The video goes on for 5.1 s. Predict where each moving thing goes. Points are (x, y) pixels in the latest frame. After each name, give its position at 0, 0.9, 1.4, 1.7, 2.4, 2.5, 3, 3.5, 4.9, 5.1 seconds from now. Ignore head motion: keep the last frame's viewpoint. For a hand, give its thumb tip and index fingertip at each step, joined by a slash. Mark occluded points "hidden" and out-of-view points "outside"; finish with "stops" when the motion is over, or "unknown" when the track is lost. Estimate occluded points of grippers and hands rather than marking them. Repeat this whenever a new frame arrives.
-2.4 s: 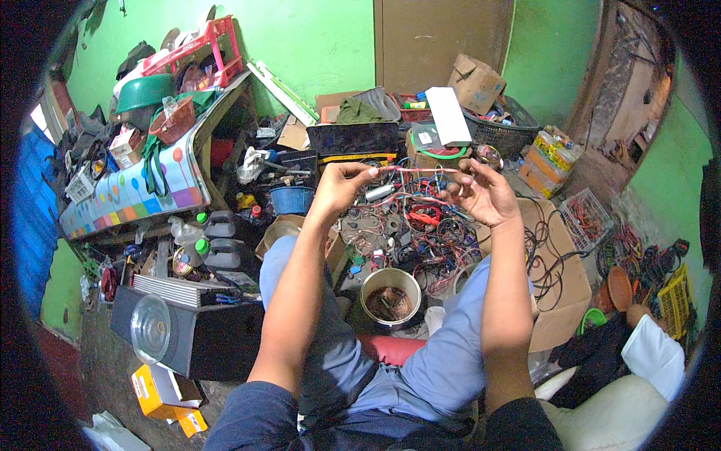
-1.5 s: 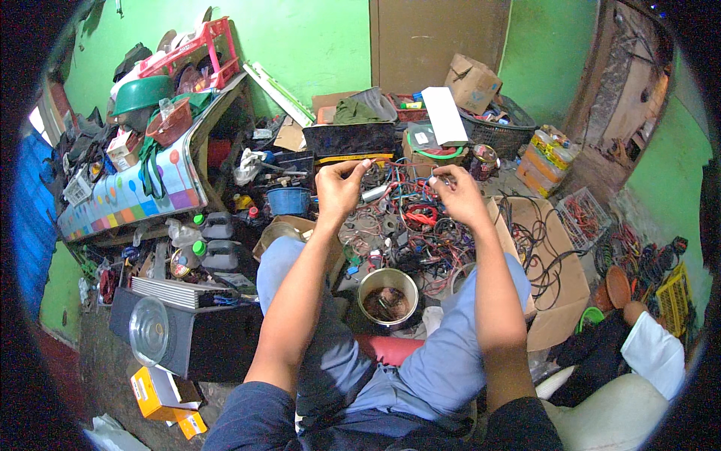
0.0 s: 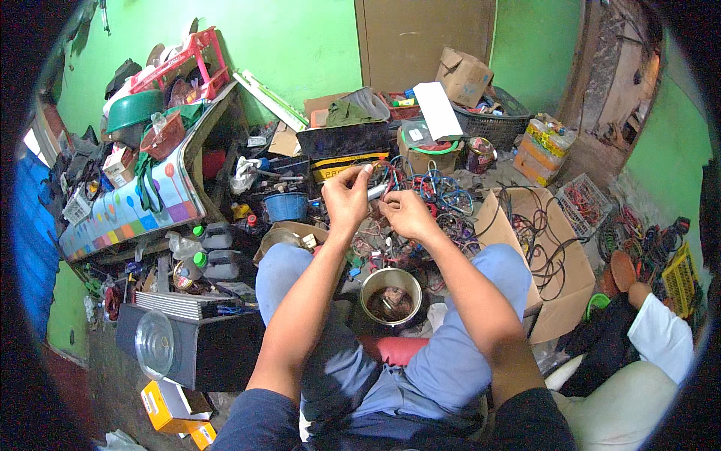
thin red cable: (390, 183) (342, 177) (389, 200) (392, 200) (337, 164) (339, 167) (367, 186) (376, 188) (381, 191) (358, 176)
left hand: (367, 168)/(363, 168) (302, 163)/(306, 166) (364, 182)/(365, 186) (359, 177)/(363, 183) (275, 157)/(284, 158) (279, 157)/(288, 159) (338, 163)/(343, 165) (343, 166)/(350, 173) (339, 162)/(345, 165) (307, 153)/(316, 157)
right hand: (375, 200)/(381, 211) (484, 177)/(483, 172) (376, 235)/(387, 224) (390, 227)/(393, 221) (535, 155)/(528, 156) (530, 158)/(525, 162) (374, 217)/(378, 205) (394, 201)/(397, 205) (387, 208)/(390, 210) (458, 157)/(453, 162)

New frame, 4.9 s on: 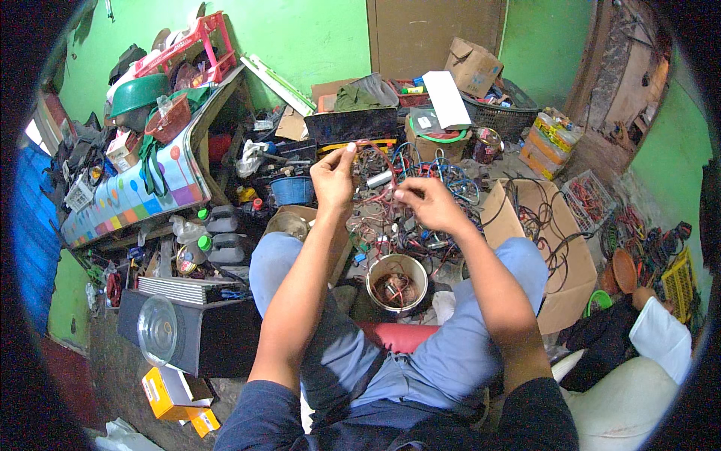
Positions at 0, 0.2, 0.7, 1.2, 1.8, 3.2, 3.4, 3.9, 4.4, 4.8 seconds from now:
thin red cable: (392, 175) (370, 159) (358, 164) (389, 172) (358, 156) (354, 153) (361, 159) (389, 170) (353, 145) (349, 151)
left hand: (351, 145)/(357, 148) (318, 135)/(327, 139) (311, 134)/(320, 139) (350, 142)/(356, 146) (300, 134)/(309, 138) (295, 136)/(305, 136) (305, 135)/(313, 137) (350, 140)/(357, 146) (292, 130)/(302, 131) (298, 134)/(305, 131)
right hand: (398, 193)/(401, 194) (470, 144)/(464, 149) (502, 155)/(501, 159) (375, 213)/(379, 220) (569, 152)/(559, 148) (553, 148)/(548, 146) (532, 151)/(534, 149) (388, 198)/(386, 193) (535, 139)/(528, 136) (514, 146)/(513, 139)

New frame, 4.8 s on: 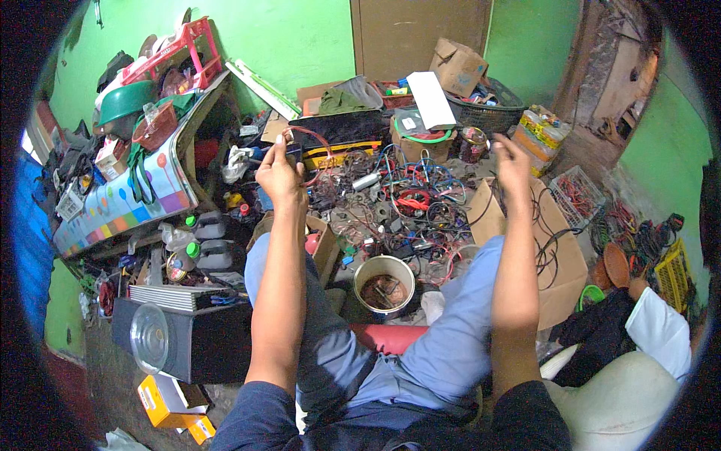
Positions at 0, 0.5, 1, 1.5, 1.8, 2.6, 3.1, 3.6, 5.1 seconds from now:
thin red cable: (330, 156) (370, 155) (363, 157) (380, 169) (388, 166) (339, 134) (381, 152) (363, 137) (350, 151)
left hand: (280, 140)/(286, 136) (327, 129)/(336, 132) (304, 128)/(313, 131) (337, 136)/(343, 139) (348, 136)/(353, 138) (292, 116)/(300, 116) (344, 118)/(349, 121) (312, 114)/(319, 119) (308, 121)/(316, 126)
right hand: (497, 144)/(497, 138) (378, 179)/(376, 177) (570, 165)/(564, 165) (422, 189)/(425, 165) (387, 196)/(390, 194) (517, 139)/(513, 139) (397, 167)/(397, 142) (451, 120)/(446, 122) (473, 160)/(481, 166)

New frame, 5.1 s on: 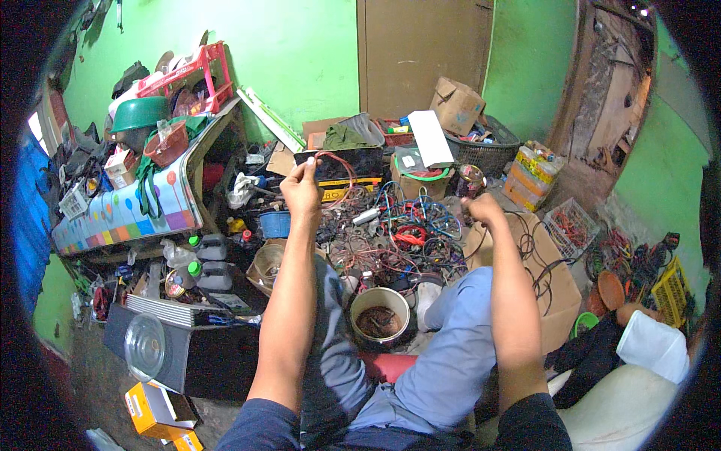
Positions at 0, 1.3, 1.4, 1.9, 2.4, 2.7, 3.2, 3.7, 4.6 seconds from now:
thin red cable: (353, 186) (391, 199) (392, 200) (393, 201) (391, 205) (389, 206) (391, 206) (397, 210) (390, 214)
left hand: (316, 155)/(323, 160) (377, 184)/(378, 177) (379, 188)/(380, 181) (385, 188)/(387, 189) (380, 180)/(382, 182) (374, 177)/(376, 178) (373, 179)/(377, 179) (371, 187)/(379, 183) (372, 185)/(381, 184)
right hand: (468, 196)/(475, 202) (407, 189)/(406, 183) (407, 189)/(406, 182) (407, 186)/(411, 181) (394, 191)/(393, 200) (391, 189)/(389, 195) (395, 188)/(391, 191) (399, 195)/(402, 192) (391, 205)/(391, 201)

